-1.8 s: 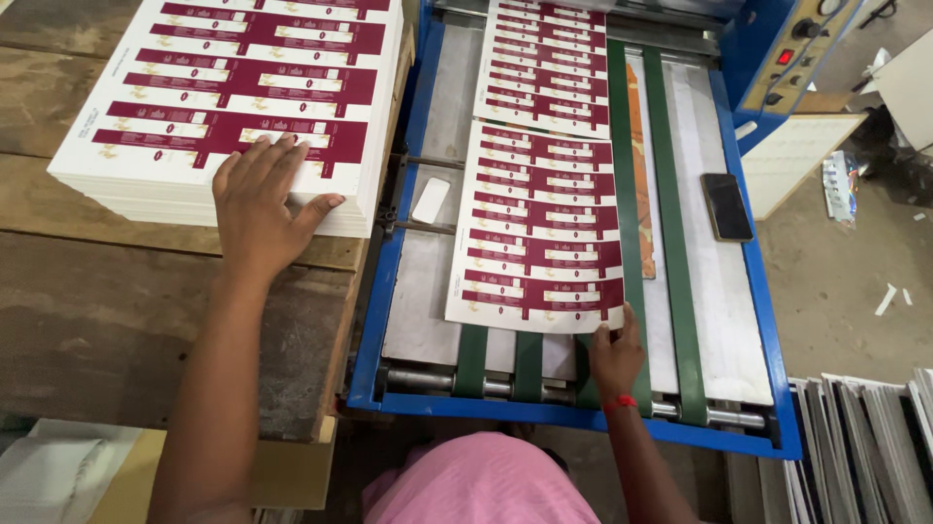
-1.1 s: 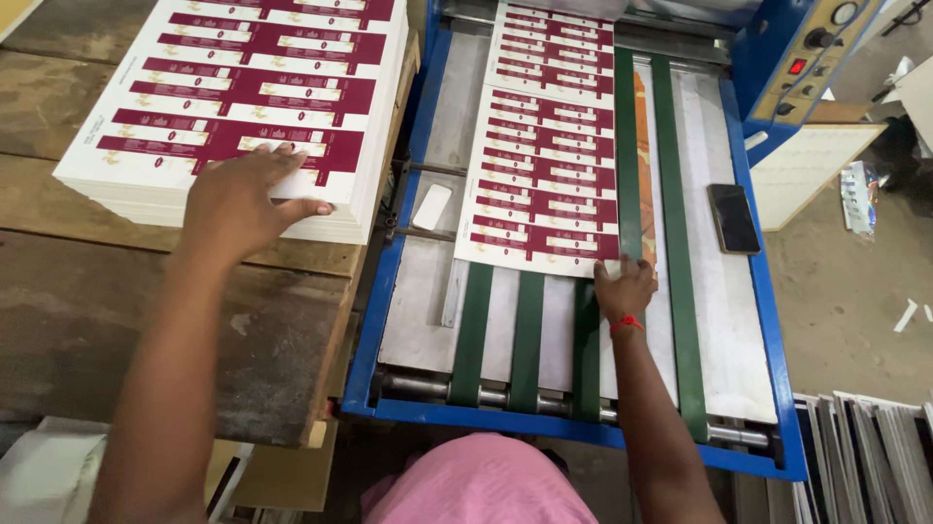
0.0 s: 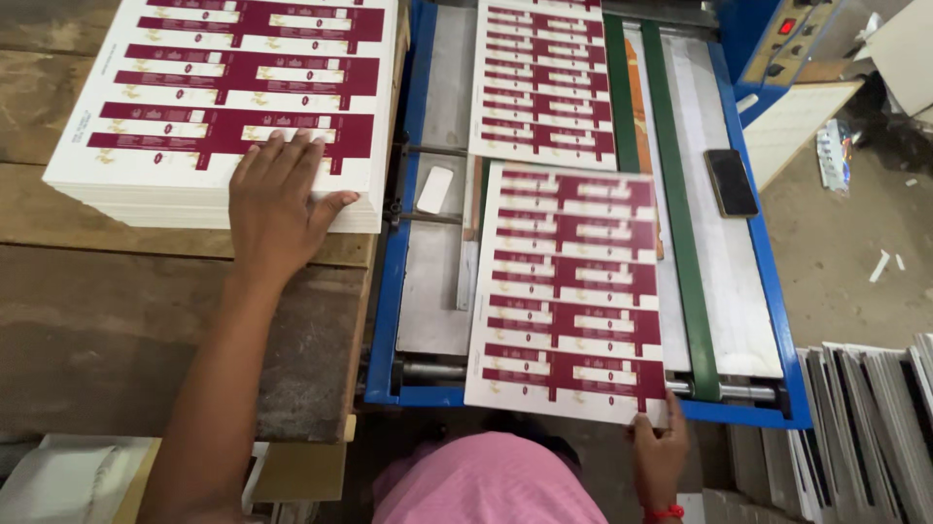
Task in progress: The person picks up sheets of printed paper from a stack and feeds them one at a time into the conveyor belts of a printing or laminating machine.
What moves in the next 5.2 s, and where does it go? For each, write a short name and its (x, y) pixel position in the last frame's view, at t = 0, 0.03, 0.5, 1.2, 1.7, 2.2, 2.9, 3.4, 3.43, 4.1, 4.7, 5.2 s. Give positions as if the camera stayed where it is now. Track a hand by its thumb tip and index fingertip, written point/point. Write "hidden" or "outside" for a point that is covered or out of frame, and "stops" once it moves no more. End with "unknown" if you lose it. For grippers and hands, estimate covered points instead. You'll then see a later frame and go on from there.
maroon and white printed sheet: (569, 288) (566, 293) (556, 224) (561, 147) outside outside outside outside outside outside outside hidden
maroon and white printed sheet: (241, 70) (241, 70) (241, 70) (241, 70) (280, 73) (512, 185) (553, 237) (548, 192) (547, 190) (587, 6) stops
maroon and white printed sheet: hidden hidden hidden hidden hidden (265, 57) (265, 57) (265, 57) (265, 57) (407, 108) (582, 230) (561, 224)
left hand: (358, 199)/(317, 144) (357, 197)/(318, 144) (347, 187)/(317, 146) (349, 188)/(320, 145) (384, 148)/(378, 122) (357, 183)/(333, 138) (354, 192)/(328, 148) (347, 191)/(320, 150) (345, 191)/(319, 149) (527, 268)/(509, 220) (355, 188)/(321, 139) (361, 191)/(325, 138)
right hand: (639, 417)/(666, 391) (637, 418)/(663, 392) (614, 334)/(635, 308) (606, 237)/(623, 225) (507, 267)/(509, 225) (621, 299)/(639, 277) (616, 341)/(637, 322) (607, 283)/(627, 268) (606, 280)/(627, 269) (525, 221)/(525, 182) (640, 354)/(655, 339) (620, 361)/(637, 342)

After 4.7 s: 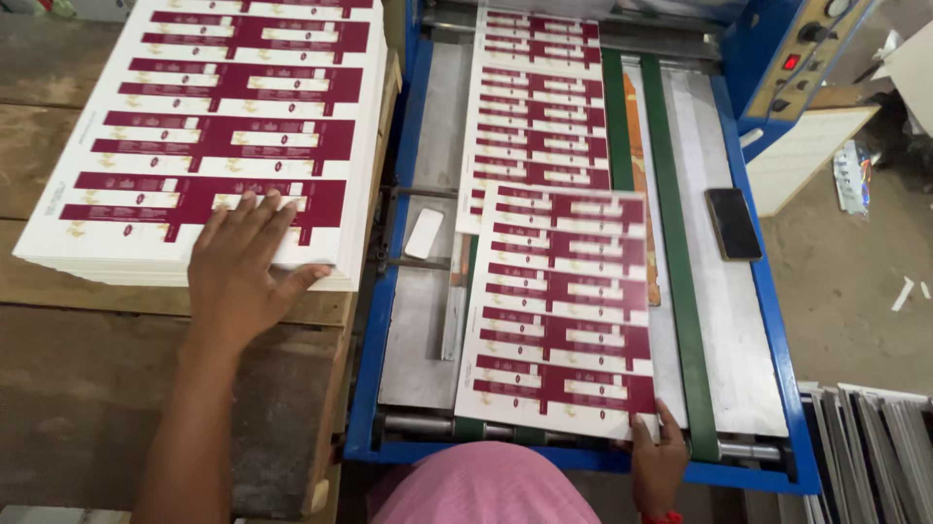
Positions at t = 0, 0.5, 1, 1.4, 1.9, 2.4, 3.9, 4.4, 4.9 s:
maroon and white printed sheet: (558, 306) (533, 303) (523, 267) (524, 238) (537, 58) stops
maroon and white printed sheet: (222, 128) (222, 128) (222, 128) (222, 128) (225, 147) (331, 175) (528, 245) (520, 92) (520, 92)
maroon and white printed sheet: hidden hidden hidden hidden hidden (125, 141) (125, 141) (242, 137) (406, 216)
left hand: (321, 257)/(289, 204) (329, 258)/(292, 204) (328, 263)/(288, 207) (326, 265)/(288, 207) (292, 227)/(288, 232) (478, 336)/(454, 291) (313, 262)/(302, 225) (263, 235)/(267, 225) (388, 300)/(370, 266)
right hand: (636, 414)/(652, 396) (615, 420)/(633, 399) (608, 367)/(625, 348) (609, 322)/(626, 311) (532, 345)/(533, 325) (492, 315)/(482, 260) (607, 332)/(620, 314) (521, 339)/(524, 315) (539, 306)/(558, 264)

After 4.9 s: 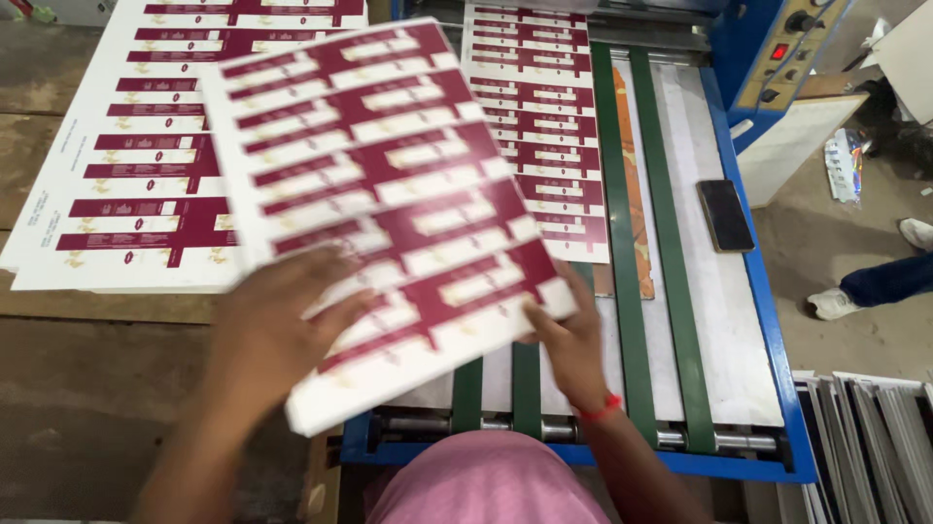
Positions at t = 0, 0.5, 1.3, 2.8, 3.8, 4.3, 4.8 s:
maroon and white printed sheet: (382, 218) (547, 307) (517, 263) (504, 97) stops
maroon and white printed sheet: (153, 160) (153, 160) (153, 160) (537, 279) (521, 266) (523, 225) (511, 105)
maroon and white printed sheet: hidden hidden hidden (195, 143) (195, 143) (194, 148) (341, 199)
left hand: (371, 304)/(351, 270) (308, 274)/(287, 231) (311, 280)/(284, 233) (311, 275)/(285, 227) (315, 272)/(284, 231) (281, 253)/(275, 226) (480, 352)/(461, 308)
right hand: (527, 303)/(546, 260) (614, 421)/(642, 401) (597, 366)/(614, 343) (621, 405)/(655, 381) (593, 365)/(616, 345) (597, 322)/(620, 310) (491, 312)/(490, 274)

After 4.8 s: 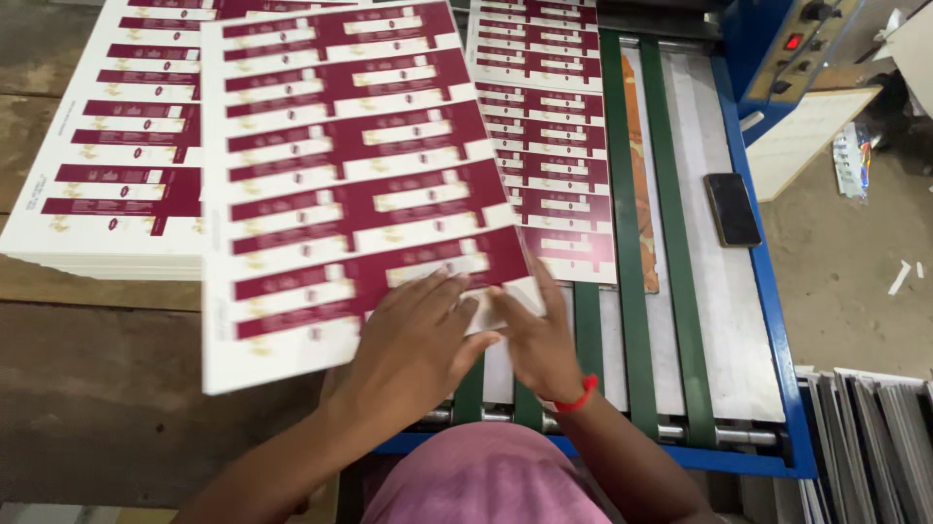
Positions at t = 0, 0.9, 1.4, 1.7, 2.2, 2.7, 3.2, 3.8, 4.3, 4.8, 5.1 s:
maroon and white printed sheet: (357, 182) (537, 312) (526, 275) (527, 246) (533, 95) stops
maroon and white printed sheet: (138, 128) (138, 128) (138, 128) (138, 128) (217, 130) (408, 209) (537, 313) (532, 302) (534, 246) (518, 113) (518, 113)
maroon and white printed sheet: hidden hidden hidden hidden hidden (177, 121) (177, 121) (203, 138) (216, 148) (223, 143) (355, 239)
left hand: (488, 342)/(471, 297) (312, 256)/(290, 229) (301, 247)/(287, 230) (301, 245)/(289, 229) (291, 214)/(295, 220) (312, 256)/(296, 226) (308, 270)/(284, 228) (298, 249)/(280, 232) (296, 265)/(279, 235) (275, 228)/(276, 218) (463, 338)/(447, 299)
right hand: (500, 303)/(499, 265) (612, 423)/(637, 403) (599, 383)/(624, 362) (596, 341)/(614, 321) (553, 316)/(571, 297) (569, 317)/(585, 283) (626, 442)/(648, 421) (613, 430)/(633, 404) (602, 351)/(621, 328) (546, 314)/(556, 293) (497, 301)/(506, 251)

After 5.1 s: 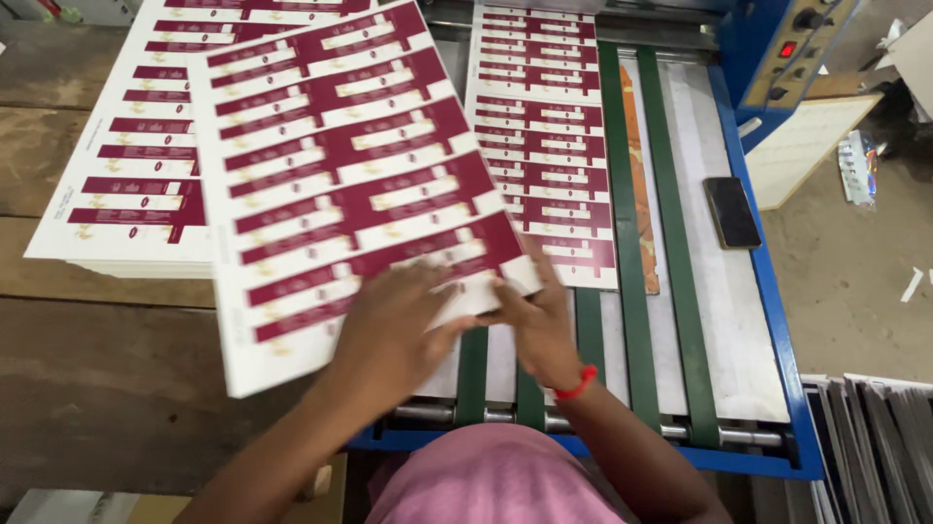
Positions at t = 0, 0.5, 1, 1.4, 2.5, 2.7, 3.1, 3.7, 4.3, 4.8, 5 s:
maroon and white printed sheet: (350, 189) (541, 281) (509, 305) (478, 268) (477, 17) stops
maroon and white printed sheet: (146, 138) (146, 138) (198, 132) (176, 133) hidden hidden hidden (79, 186) (557, 275) (545, 179) (536, 161)
maroon and white printed sheet: hidden hidden hidden hidden hidden hidden hidden hidden (206, 132) (234, 110) (221, 116)
left hand: (459, 323)/(444, 286) (314, 269)/(287, 222) (292, 246)/(281, 221) (295, 248)/(289, 227) (167, 303)/(156, 268) (169, 305)/(155, 270) (196, 310)/(175, 275) (306, 326)/(284, 284) (318, 304)/(302, 241) (362, 293)/(362, 246) (315, 276)/(322, 234)
right hand: (494, 290)/(503, 242) (619, 404)/(646, 383) (603, 432)/(634, 411) (601, 388)/(628, 362) (628, 127)/(636, 118) (723, 98)/(744, 93) (815, 80)/(829, 87) (395, 336)/(392, 269) (634, 395)/(652, 367) (612, 266)/(632, 249) (599, 248)/(621, 240)

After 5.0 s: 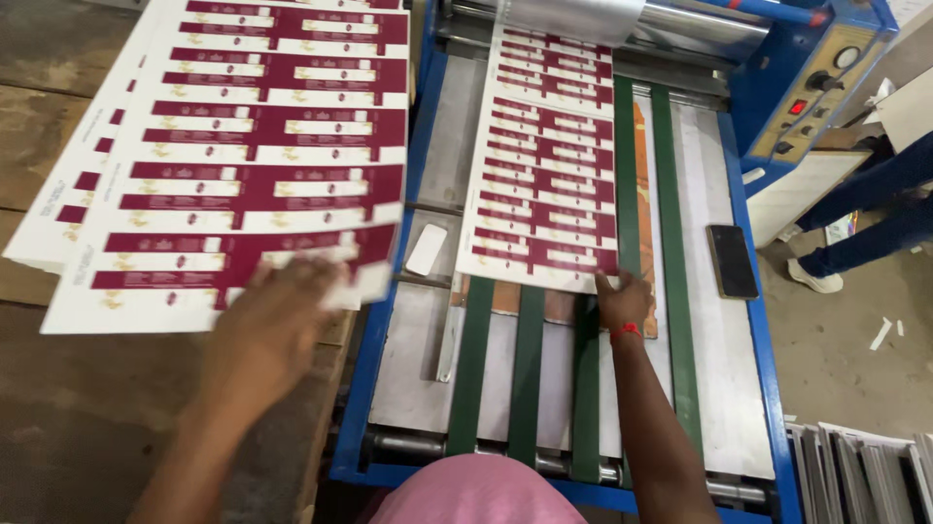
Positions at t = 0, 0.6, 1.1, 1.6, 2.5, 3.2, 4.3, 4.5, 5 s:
maroon and white printed sheet: (545, 189) (527, 106) (527, 106) (527, 106) hidden hidden hidden hidden hidden
maroon and white printed sheet: (251, 167) (399, 234) (533, 284) (535, 208) (529, 101) (529, 101) hidden hidden hidden
maroon and white printed sheet: hidden (162, 145) (162, 145) (216, 148) (552, 318) (533, 214) (536, 96) stops
maroon and white printed sheet: hidden hidden hidden hidden (212, 150) (211, 148) (544, 325) (532, 278) (535, 204)
left hand: (320, 308)/(329, 264) (388, 343)/(366, 289) (319, 293)/(301, 257) (269, 250)/(274, 243) (307, 295)/(280, 245) (295, 273)/(285, 241) (304, 291)/(283, 252) (304, 288)/(285, 252) (280, 267)/(277, 241)
right hand: (599, 275)/(621, 267) (546, 321)/(566, 288) (594, 391)/(624, 373) (597, 297)/(623, 292) (623, 426)/(641, 405) (596, 300)/(616, 289) (621, 446)/(645, 423) (598, 393)/(621, 371) (598, 306)/(625, 295)

